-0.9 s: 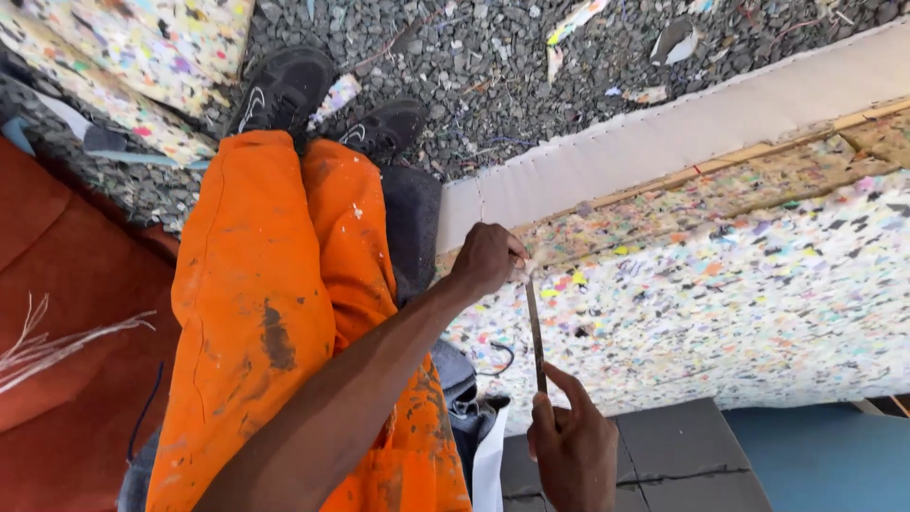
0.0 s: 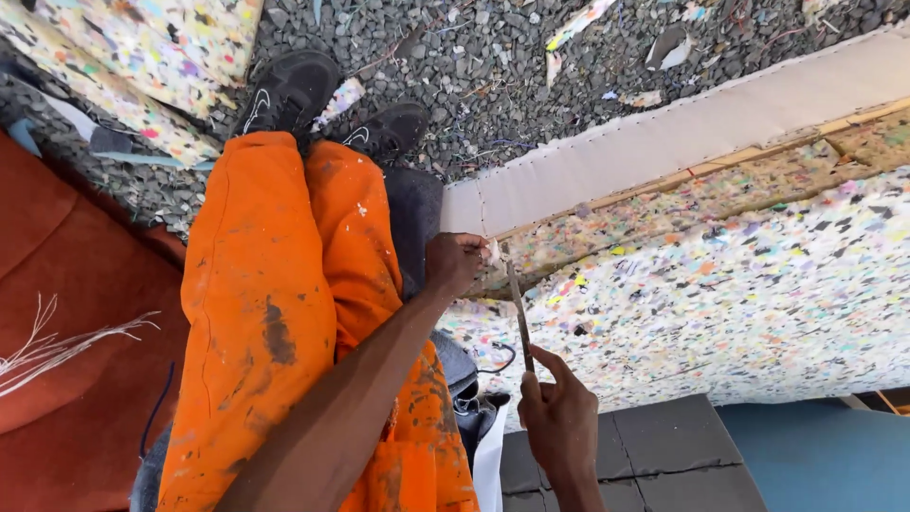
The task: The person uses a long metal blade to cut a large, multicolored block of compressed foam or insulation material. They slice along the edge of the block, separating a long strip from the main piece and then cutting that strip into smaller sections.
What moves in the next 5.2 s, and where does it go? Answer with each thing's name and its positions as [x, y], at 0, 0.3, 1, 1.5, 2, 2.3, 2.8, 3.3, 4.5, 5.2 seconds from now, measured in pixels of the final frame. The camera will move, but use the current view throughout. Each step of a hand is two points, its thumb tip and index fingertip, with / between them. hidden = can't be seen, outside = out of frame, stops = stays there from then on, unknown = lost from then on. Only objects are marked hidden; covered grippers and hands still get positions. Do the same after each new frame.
long metal blade: [522, 324] [508, 264] [501, 295] [491, 276] [482, 259] [481, 320] [473, 302] [468, 287] [459, 256] [454, 309]
small multicolored foam strip: [493, 255] [492, 258] [476, 253] [467, 251] [455, 256] [451, 257] [439, 254] [432, 252] [440, 256] [431, 261]
left hand: [489, 251]/[490, 247] [487, 254]/[487, 247] [467, 248]/[464, 242] [454, 243]/[453, 235] [438, 249]/[437, 244] [436, 249]/[435, 245] [418, 246]/[417, 246] [403, 248]/[404, 241] [432, 260]/[428, 251] [412, 256]/[406, 247]
right hand: [526, 375]/[529, 349] [513, 307]/[512, 289] [503, 349]/[498, 330] [493, 318]/[491, 299] [481, 291]/[478, 278] [488, 369]/[481, 350] [479, 344]/[479, 326] [473, 343]/[470, 323] [461, 304]/[466, 324] [452, 357]/[453, 390]

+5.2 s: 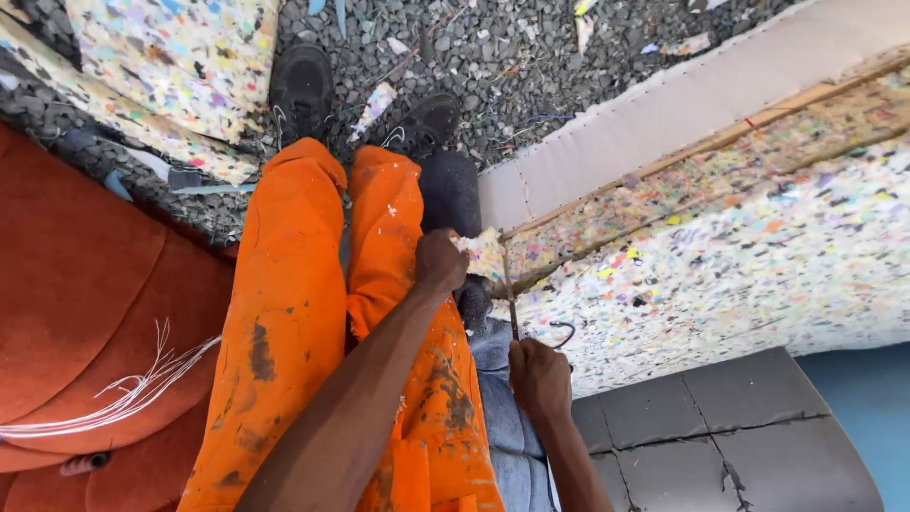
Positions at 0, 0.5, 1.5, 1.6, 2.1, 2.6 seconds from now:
long metal blade: [510, 299] [506, 301] [492, 280] [491, 255] [485, 253] [480, 268]
small multicolored foam strip: [482, 255] [475, 248] [462, 251] [461, 251] [453, 251] [450, 252]
left hand: [464, 252]/[457, 244] [450, 249]/[444, 234] [433, 246]/[424, 232] [433, 247]/[426, 233] [420, 246]/[414, 233] [428, 244]/[423, 233]
right hand: [514, 344]/[520, 375] [507, 342]/[514, 372] [493, 324]/[489, 351] [492, 304]/[497, 319] [488, 292]/[487, 313] [479, 320]/[479, 340]

